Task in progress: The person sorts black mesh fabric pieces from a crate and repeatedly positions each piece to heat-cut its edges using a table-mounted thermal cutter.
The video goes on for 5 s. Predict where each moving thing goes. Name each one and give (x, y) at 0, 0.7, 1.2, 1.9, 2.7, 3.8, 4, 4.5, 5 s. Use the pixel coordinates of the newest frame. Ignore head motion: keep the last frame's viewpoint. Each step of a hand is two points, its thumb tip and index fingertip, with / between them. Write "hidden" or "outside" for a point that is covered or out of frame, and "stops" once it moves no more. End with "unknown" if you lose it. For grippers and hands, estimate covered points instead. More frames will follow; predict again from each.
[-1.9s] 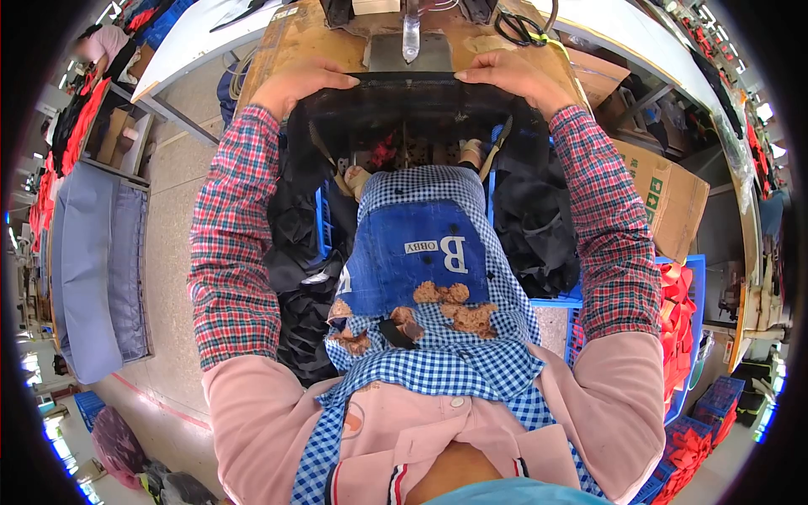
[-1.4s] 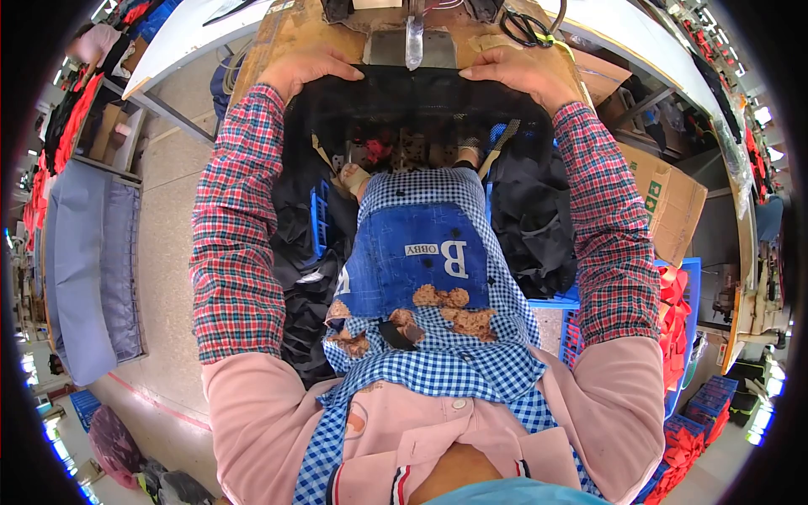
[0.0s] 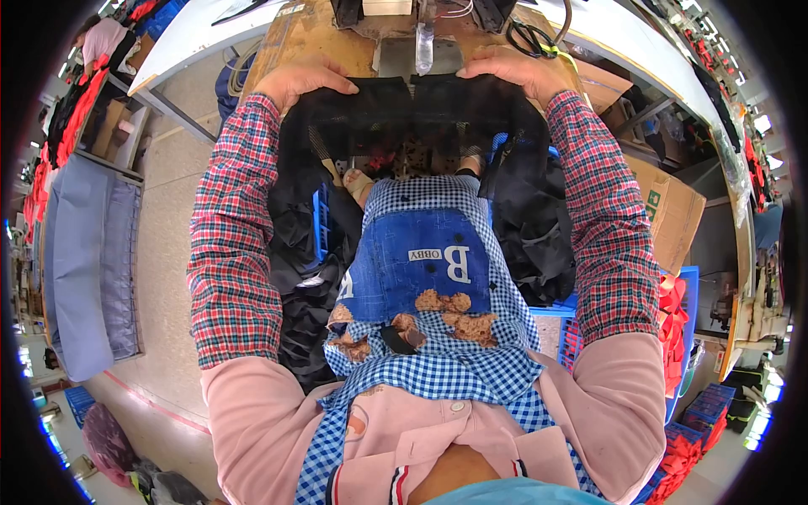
long black mesh fabric strip: (372, 101) (371, 101) (373, 100) (401, 134) (380, 117) (493, 220) (482, 222) (418, 114) (403, 99)
black mesh fabric piece: (467, 101) (465, 102) (465, 102) (487, 121) (531, 107) hidden hidden hidden hidden
left hand: (355, 90)/(346, 77) (353, 90)/(345, 79) (353, 90)/(344, 77) (425, 106)/(418, 111) (397, 70)/(387, 83) (475, 242)/(496, 171) (479, 262)/(467, 235) (355, 93)/(354, 94) (360, 78)/(361, 72)
right hand: (465, 72)/(466, 67) (463, 74)/(465, 70) (463, 73)/(462, 67) (484, 90)/(481, 93) (535, 77)/(531, 72) (541, 227)/(531, 226) (534, 195)/(530, 189) (485, 100)/(498, 111) (471, 81)/(478, 81)

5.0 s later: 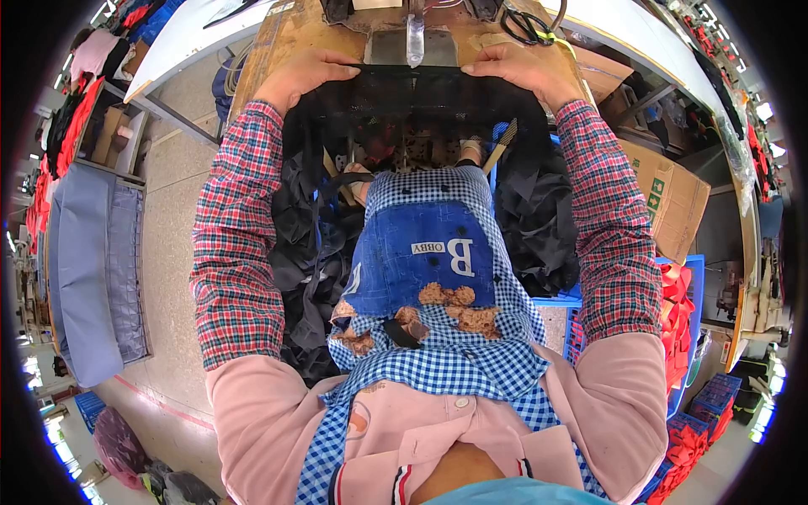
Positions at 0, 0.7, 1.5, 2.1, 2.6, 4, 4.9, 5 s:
long black mesh fabric strip: (398, 91) (392, 94) (386, 92) (387, 93) (383, 93) (563, 186) (383, 247) (418, 235)
left hand: (353, 72)/(354, 67) (351, 75)/(355, 67) (343, 77)/(344, 69) (343, 79)/(344, 70) (342, 77)/(343, 69) (574, 184)/(565, 183) (233, 257)/(232, 253) (181, 234)/(179, 229)
right hand: (465, 70)/(473, 70) (466, 68)/(473, 67) (459, 64)/(460, 56) (457, 63)/(457, 61) (456, 58)/(461, 60) (639, 182)/(642, 134) (650, 140)/(640, 118) (589, 139)/(565, 104)

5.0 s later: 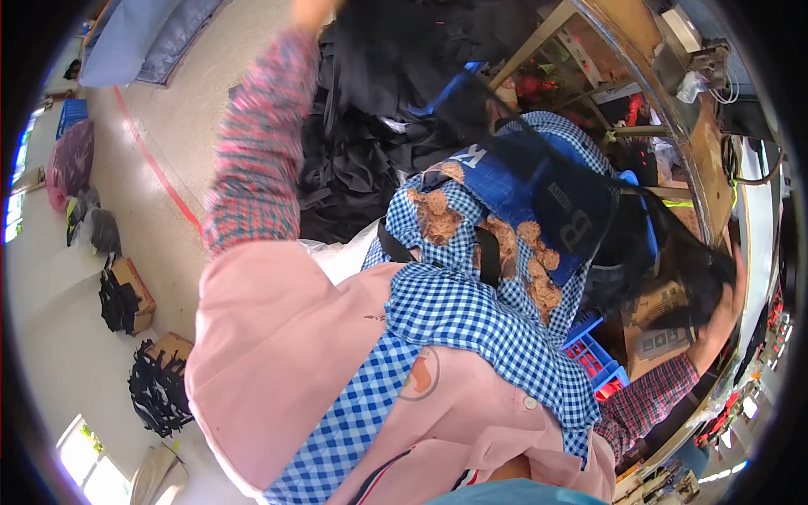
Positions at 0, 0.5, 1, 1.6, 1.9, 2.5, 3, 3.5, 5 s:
long black mesh fabric strip: (555, 189) (562, 188) (687, 197) (683, 136) (668, 95) (653, 76) (650, 76) (652, 74) (640, 65)
left hand: outside outside (677, 191)/(681, 187) (682, 83)/(667, 80) (658, 57)/(642, 42) (655, 52)/(641, 36) (650, 50)/(637, 36) (651, 51)/(637, 33) (644, 47)/(634, 36)
right hand: (725, 284)/(734, 249) (678, 225)/(685, 202) (669, 308)/(703, 283) (712, 192)/(712, 171) (709, 168)/(708, 144) (709, 155)/(705, 132) (708, 154)/(703, 128) (708, 156)/(705, 130) (714, 181)/(716, 152)

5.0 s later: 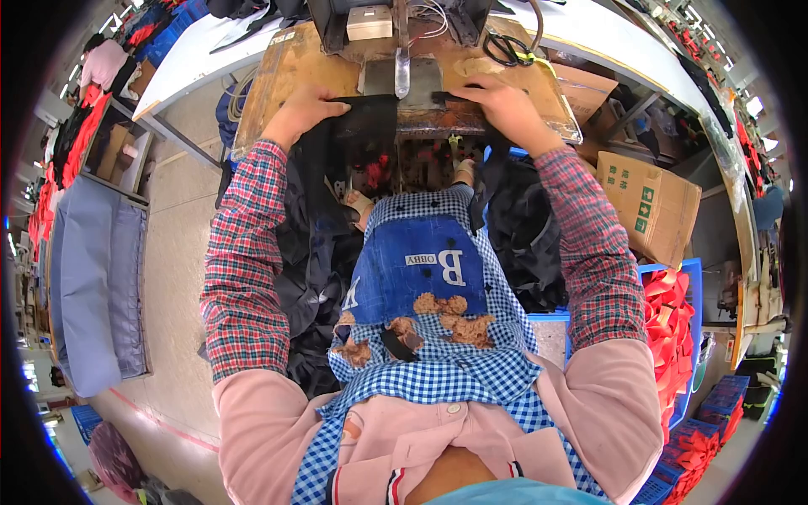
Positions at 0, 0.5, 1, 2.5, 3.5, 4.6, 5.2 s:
long black mesh fabric strip: (360, 120) (423, 191) (513, 190) (375, 117) (354, 120) (345, 121) (340, 124)
left hand: (345, 108)/(338, 106) (424, 180)/(418, 169) (499, 248)/(492, 242) (337, 105)/(335, 98) (327, 108)/(323, 100) (324, 109)/(320, 103) (322, 111)/(319, 105)
right hand: (485, 102)/(457, 88) (488, 174)/(482, 135) (647, 157)/(651, 119) (442, 96)/(451, 96) (444, 99)/(450, 101) (431, 91)/(439, 93) (430, 94)/(438, 94)

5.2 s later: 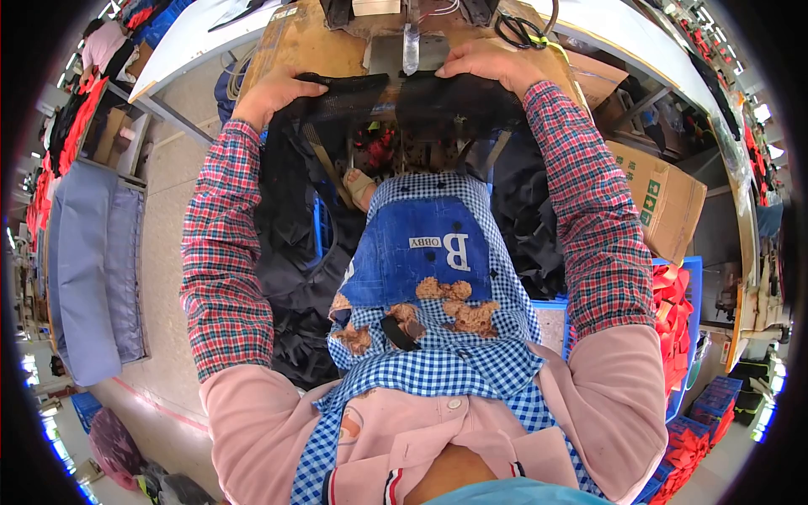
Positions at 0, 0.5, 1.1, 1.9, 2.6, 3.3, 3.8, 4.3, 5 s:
long black mesh fabric strip: (343, 101) (345, 164) (407, 200) (484, 200) (394, 100) (381, 93) (344, 119) (533, 175) (450, 210)
black mesh fabric piece: (465, 104) (588, 197) hidden hidden hidden hidden hidden hidden hidden
left hand: (324, 88)/(321, 82) (338, 160)/(327, 147) (385, 252)/(378, 240) (448, 259)/(466, 211) (337, 81)/(333, 84) (331, 75)/(330, 73) (323, 101)/(314, 99) (460, 242)/(458, 231) (405, 238)/(391, 241)
right hand: (438, 72)/(446, 73) (593, 87)/(584, 76) (464, 184)/(453, 170) (519, 160)/(495, 147) (450, 78)/(458, 81) (442, 71)/(450, 73) (511, 86)/(514, 81) (634, 96)/(622, 91) (523, 157)/(517, 159)

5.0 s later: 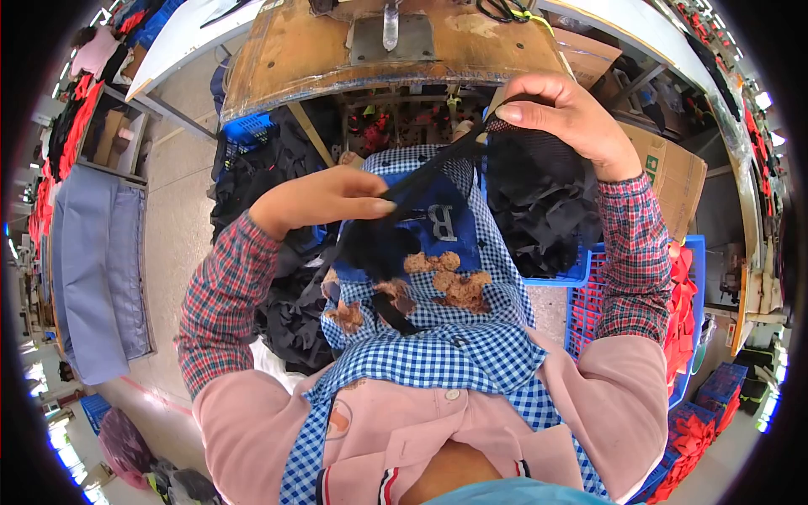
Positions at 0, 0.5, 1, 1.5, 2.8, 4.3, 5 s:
long black mesh fabric strip: (429, 174) (366, 78) (358, 73) (357, 74) (343, 87) (322, 172) (404, 193)
left hand: (385, 207)/(373, 212) (320, 66)/(316, 67) (328, 56)/(327, 52) (327, 58)/(326, 55) (315, 66)/(312, 66) (301, 161)/(304, 162) (332, 270)/(326, 261)
right hand: (501, 113)/(497, 118) (442, 63)/(437, 53) (433, 47)/(432, 36) (432, 49)/(429, 40) (430, 46)/(432, 38) (455, 42)/(446, 43) (638, 33)/(630, 19)

